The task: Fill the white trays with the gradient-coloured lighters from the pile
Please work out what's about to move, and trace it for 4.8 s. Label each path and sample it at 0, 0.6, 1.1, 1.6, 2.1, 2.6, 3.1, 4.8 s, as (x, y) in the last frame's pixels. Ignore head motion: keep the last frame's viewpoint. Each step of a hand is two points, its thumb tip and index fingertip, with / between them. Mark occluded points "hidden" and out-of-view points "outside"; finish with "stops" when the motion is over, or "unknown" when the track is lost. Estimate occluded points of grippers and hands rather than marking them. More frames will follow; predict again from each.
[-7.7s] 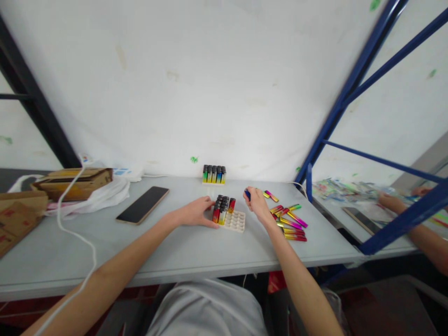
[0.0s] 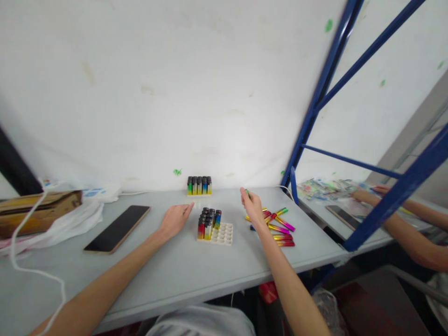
green-yellow gradient lighter: (248, 195) (245, 197) (233, 205) (221, 219) (217, 222) stops
magenta-gold gradient lighter: hidden hidden hidden hidden (258, 211) (258, 211) (254, 202) (223, 214)
left hand: (194, 204)/(186, 217) (193, 203)/(193, 216) (194, 208)/(195, 220) (200, 203)/(192, 222) (209, 208)/(197, 223) (210, 202)/(200, 215) (209, 204)/(200, 215) (203, 201)/(197, 215)
right hand: (242, 188)/(244, 201) (237, 193)/(242, 204) (228, 198)/(230, 205) (222, 217)/(230, 224) (214, 226)/(221, 233) (260, 203)/(258, 203) (249, 205)/(251, 204) (217, 207)/(224, 216)

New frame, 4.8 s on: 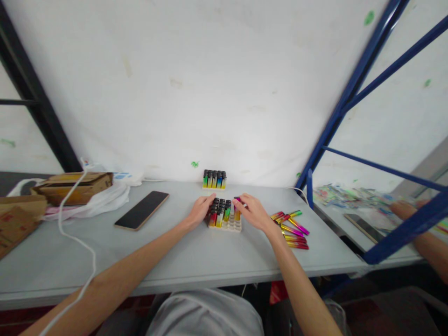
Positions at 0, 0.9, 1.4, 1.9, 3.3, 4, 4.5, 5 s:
magenta-gold gradient lighter: (237, 208) (226, 216) stops
green-yellow gradient lighter: (295, 214) (295, 214) (291, 210) (287, 207) (250, 195) (249, 202) (241, 217) (232, 220)
pile of gradient lighters: (291, 231) (291, 231) (291, 231) (278, 222) (267, 215) stops
right hand: (233, 200)/(238, 210) (229, 221)/(235, 225) (281, 212)/(283, 206) (264, 217)/(268, 208) (244, 192)/(248, 201) (242, 198)/(247, 208) (233, 204)/(240, 214) (228, 217)/(235, 227)

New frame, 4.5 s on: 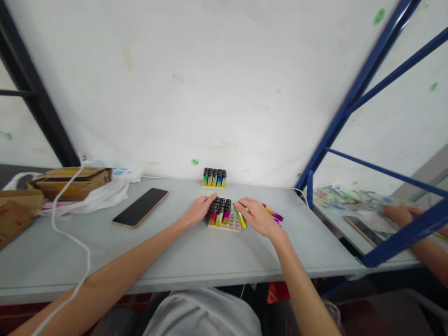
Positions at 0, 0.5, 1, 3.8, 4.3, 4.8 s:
green-yellow gradient lighter: (241, 218) (232, 221) (225, 220) stops
magenta-gold gradient lighter: hidden hidden hidden (260, 158) (257, 166) (258, 192)
right hand: (234, 205)/(240, 216) (227, 218)/(234, 228) (254, 208)/(253, 212) (254, 158)/(256, 160) (253, 166)/(257, 168) (256, 187)/(254, 190)

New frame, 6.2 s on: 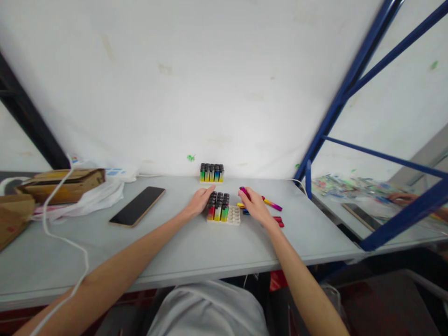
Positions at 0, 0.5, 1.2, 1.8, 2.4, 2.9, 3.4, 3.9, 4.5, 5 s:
magenta-gold gradient lighter: (246, 194) (235, 199) (232, 202) (231, 201) (231, 201) (231, 201) (231, 201) (231, 201) (231, 201) hidden
red-gold gradient lighter: hidden hidden hidden (245, 205) (249, 194) (251, 194) (248, 192) (235, 203) (235, 203) (232, 203)
right hand: (239, 191)/(242, 200) (234, 198)/(237, 205) (230, 205)/(233, 208) (241, 204)/(243, 203) (245, 185)/(247, 195) (242, 191)/(249, 201) (240, 189)/(244, 198) (235, 199)/(241, 207) (234, 202)/(240, 209) (232, 202)/(236, 207)

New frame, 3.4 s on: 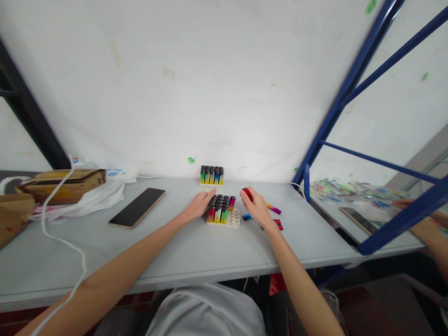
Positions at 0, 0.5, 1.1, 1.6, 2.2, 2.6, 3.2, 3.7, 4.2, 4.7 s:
red-gold gradient lighter: (249, 195) (236, 206) (236, 206) (232, 206) (231, 206) (231, 206) (231, 206) (231, 206) (231, 206) hidden
blue-yellow gradient lighter: (249, 217) (249, 217) (249, 217) (249, 216) (249, 215) (248, 202) (250, 193) (254, 193) (240, 208) (232, 211)
right hand: (241, 192)/(244, 200) (236, 202)/(241, 210) (234, 205)/(240, 211) (232, 205)/(236, 210) (244, 218)/(241, 213) (245, 208)/(243, 203) (242, 188)/(243, 197) (246, 186)/(251, 199) (235, 201)/(243, 212) (234, 209)/(237, 213)

